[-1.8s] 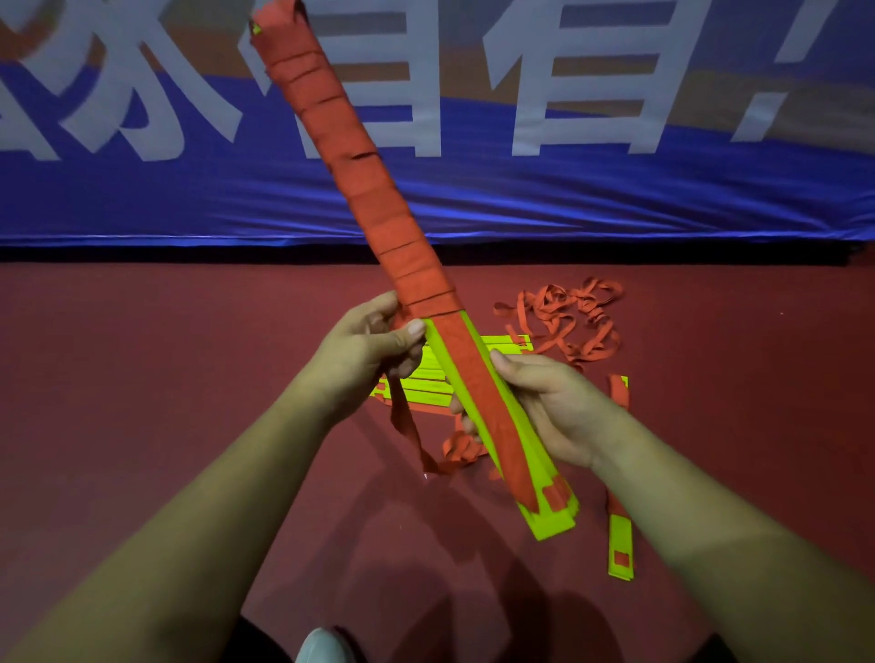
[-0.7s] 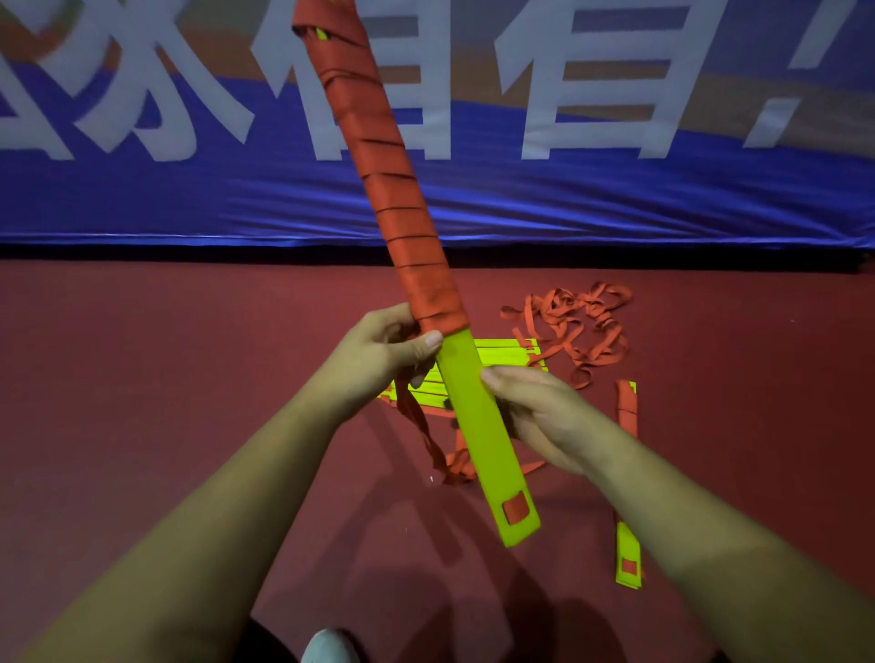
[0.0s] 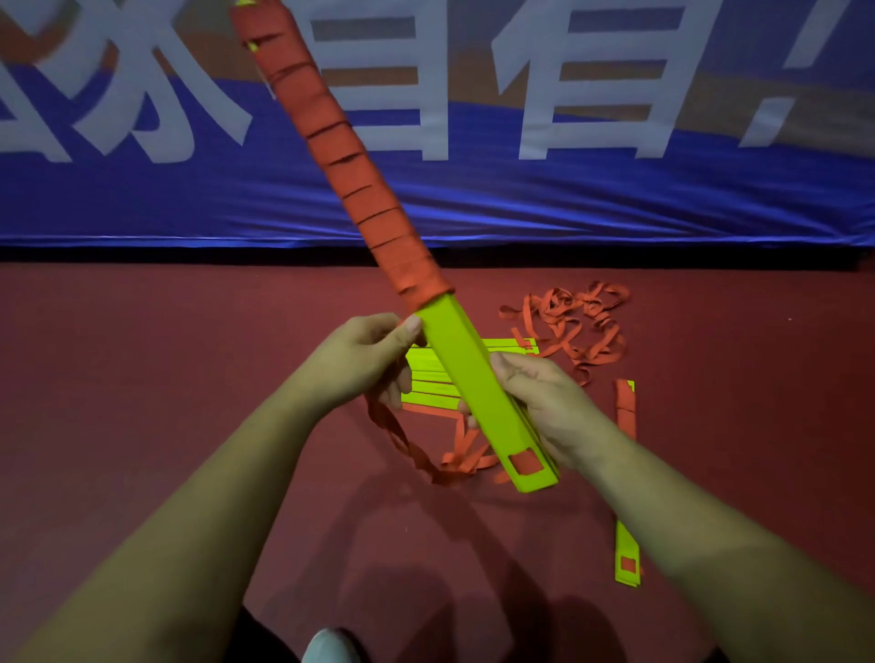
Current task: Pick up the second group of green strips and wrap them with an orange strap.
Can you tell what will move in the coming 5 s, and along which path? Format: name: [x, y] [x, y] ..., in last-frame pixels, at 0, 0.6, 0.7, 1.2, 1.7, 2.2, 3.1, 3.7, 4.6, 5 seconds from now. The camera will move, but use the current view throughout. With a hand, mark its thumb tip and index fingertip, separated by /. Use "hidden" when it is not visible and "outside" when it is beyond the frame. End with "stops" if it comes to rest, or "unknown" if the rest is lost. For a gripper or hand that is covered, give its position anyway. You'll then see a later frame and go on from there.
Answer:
bundle of green strips wrapped in orange strap: [401, 253] [407, 270] [406, 274] [401, 274] [411, 256] [411, 274] [402, 255] [418, 271] [416, 250] [435, 280]
left hand: [421, 320]/[417, 346] [452, 321]/[433, 342] [445, 327]/[432, 344] [433, 332]/[437, 330] [478, 325]/[443, 344] [443, 333]/[444, 338] [455, 309]/[446, 325] [443, 333]/[449, 339] [473, 330]/[454, 334] [461, 340]/[436, 336]
right hand: [491, 359]/[461, 373] [453, 400]/[455, 379] [465, 384]/[453, 384] [477, 395]/[473, 378] [477, 380]/[486, 368] [482, 384]/[454, 384] [467, 384]/[466, 346] [471, 397]/[448, 379] [477, 387]/[478, 352] [473, 372]/[467, 362]

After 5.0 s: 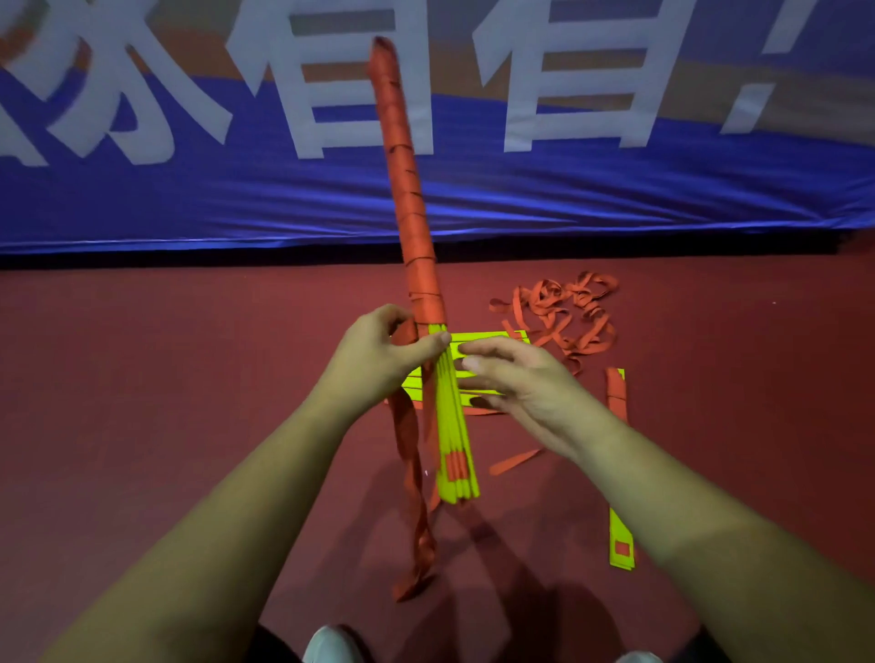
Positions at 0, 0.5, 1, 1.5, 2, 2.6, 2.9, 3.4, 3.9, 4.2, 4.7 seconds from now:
bundle of green strips wrapped in orange strap: [421, 273] [504, 340] [519, 338] [521, 302] [521, 322] [519, 303] [533, 283] [517, 292] [526, 290] [519, 290] [518, 288]
left hand: [450, 333]/[424, 330] [500, 428]/[496, 410] [500, 415]/[495, 400] [496, 404]/[512, 386] [512, 419]/[485, 414] [515, 425]/[505, 422] [498, 413]/[479, 395] [490, 420]/[499, 405] [490, 419]/[477, 415] [522, 432]/[494, 405] [500, 418]/[520, 393]
right hand: [462, 364]/[456, 355] [505, 336]/[495, 324] [500, 329]/[514, 304] [535, 286]/[494, 288] [518, 300]/[534, 295] [538, 284]/[502, 286] [528, 287]/[534, 277] [537, 286]/[525, 281] [527, 296]/[508, 297] [509, 296]/[512, 297] [539, 287]/[523, 281]

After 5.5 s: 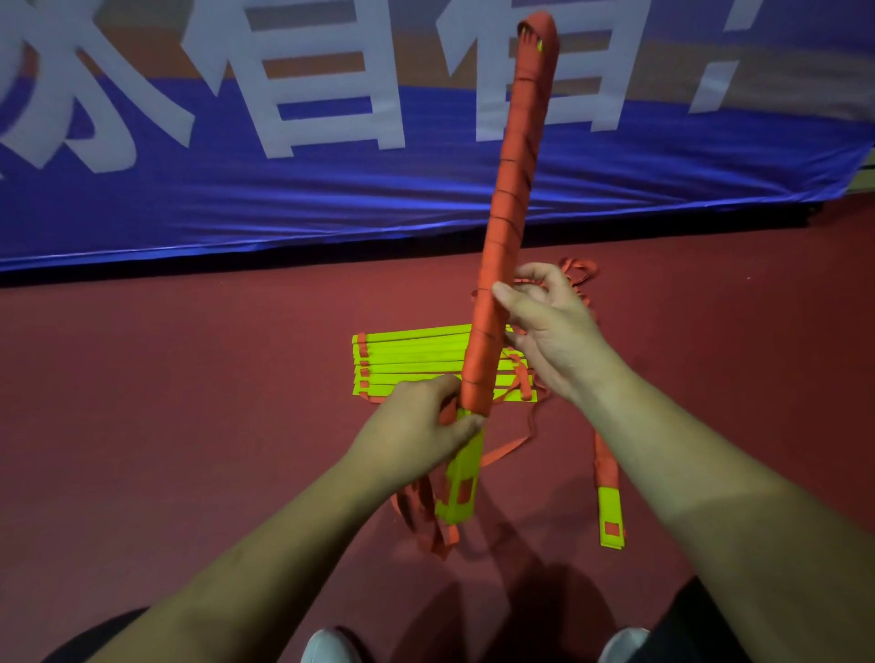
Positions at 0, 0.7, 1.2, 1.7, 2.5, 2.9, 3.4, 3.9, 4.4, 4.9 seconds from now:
bundle of green strips wrapped in orange strap: [496, 278] [496, 277] [486, 260] [486, 288] [493, 254] [482, 267] [505, 256] [476, 264] [497, 247] [483, 256]
left hand: [482, 417]/[470, 413] [486, 410]/[492, 407] [474, 397]/[464, 376] [479, 410]/[491, 398] [460, 389]/[465, 392] [485, 405]/[486, 422] [496, 432]/[470, 411] [472, 419]/[489, 408] [495, 436]/[462, 417] [467, 413]/[490, 394]
right hand: [494, 289]/[513, 276] [508, 276]/[483, 280] [496, 290]/[505, 273] [496, 286]/[470, 269] [501, 283]/[501, 255] [502, 281]/[461, 284] [483, 297]/[509, 279] [496, 281]/[447, 293] [480, 303]/[491, 291] [497, 286]/[471, 281]

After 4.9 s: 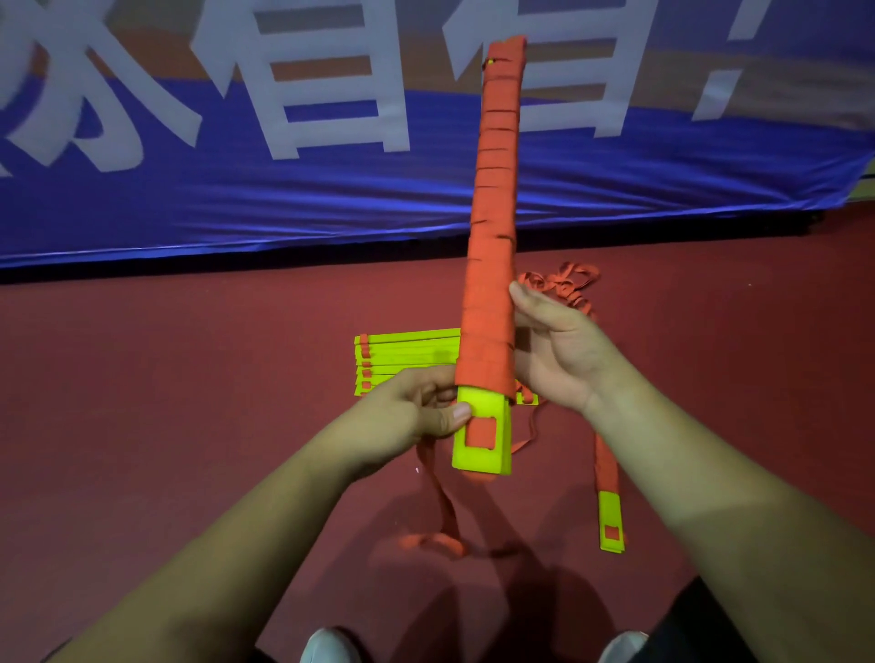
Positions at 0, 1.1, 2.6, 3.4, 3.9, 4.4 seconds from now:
bundle of green strips wrapped in orange strap: [489, 260] [489, 236] [497, 259] [476, 247] [438, 255] [485, 252]
left hand: [472, 414]/[494, 396] [479, 410]/[483, 403] [476, 404]/[495, 386] [486, 404]/[457, 397] [480, 439]/[474, 409] [465, 415]/[465, 413]
right hand: [503, 290]/[476, 285] [500, 298]/[502, 260] [495, 306]/[479, 292] [464, 327]/[480, 298] [469, 336]/[436, 310] [471, 340]/[468, 308]

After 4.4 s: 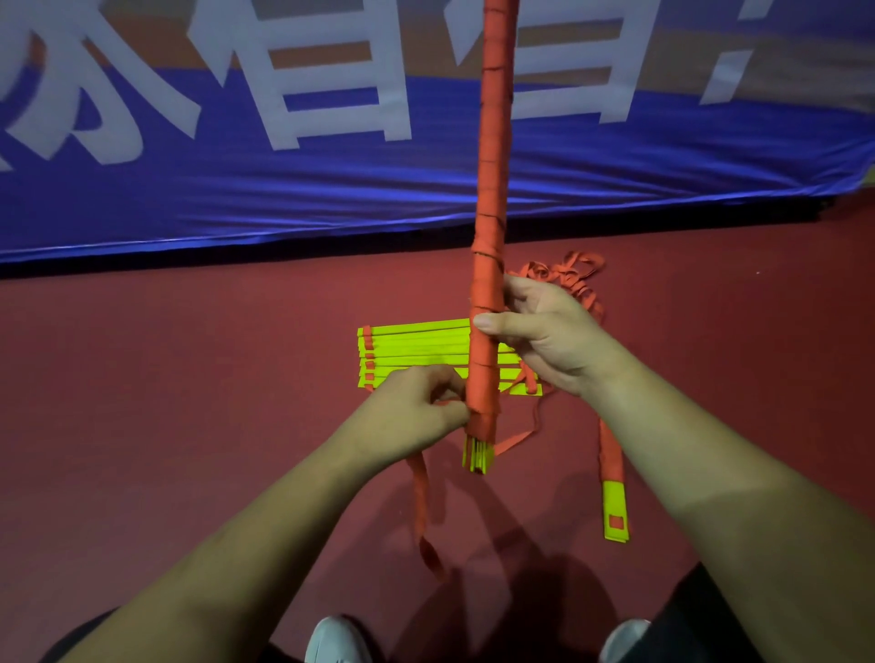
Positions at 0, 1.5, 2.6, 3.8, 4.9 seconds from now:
bundle of green strips wrapped in orange strap: [489, 239] [501, 243] [488, 247] [487, 257] [470, 260]
left hand: [470, 405]/[470, 403] [488, 451]/[494, 427] [467, 399]/[480, 363] [464, 383]/[479, 359] [455, 403]/[471, 373]
right hand: [476, 329]/[473, 297] [518, 268]/[519, 262] [507, 284]/[515, 271] [501, 279]/[510, 269] [489, 279]/[487, 279]

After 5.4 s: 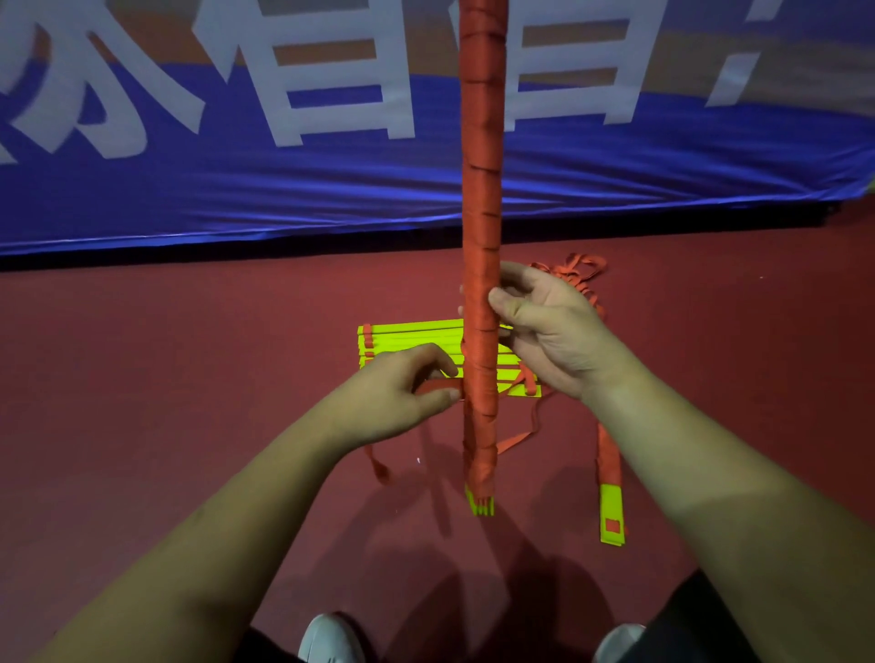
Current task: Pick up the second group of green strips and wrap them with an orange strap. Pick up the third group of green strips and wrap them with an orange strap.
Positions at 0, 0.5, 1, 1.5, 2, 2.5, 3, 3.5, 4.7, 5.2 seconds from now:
bundle of green strips wrapped in orange strap: [481, 260] [481, 278] [493, 273] [495, 272] [492, 311] [516, 307] [535, 297] [576, 301] [645, 447] [644, 456]
left hand: [462, 390]/[457, 372] [454, 389]/[462, 376] [459, 395]/[454, 380] [456, 398]/[448, 393] [462, 410]/[478, 395] [495, 403]/[481, 378] [505, 400]/[523, 386] [571, 397]/[562, 370] [643, 461]/[634, 463] [561, 429]/[557, 427]
right hand: [482, 301]/[473, 274] [496, 281]/[491, 274] [482, 299]/[480, 273] [491, 288]/[494, 276] [501, 283]/[480, 271] [507, 280]/[526, 274] [558, 268]/[532, 242] [577, 269]/[605, 254] [655, 475]/[653, 459] [620, 441]/[622, 431]

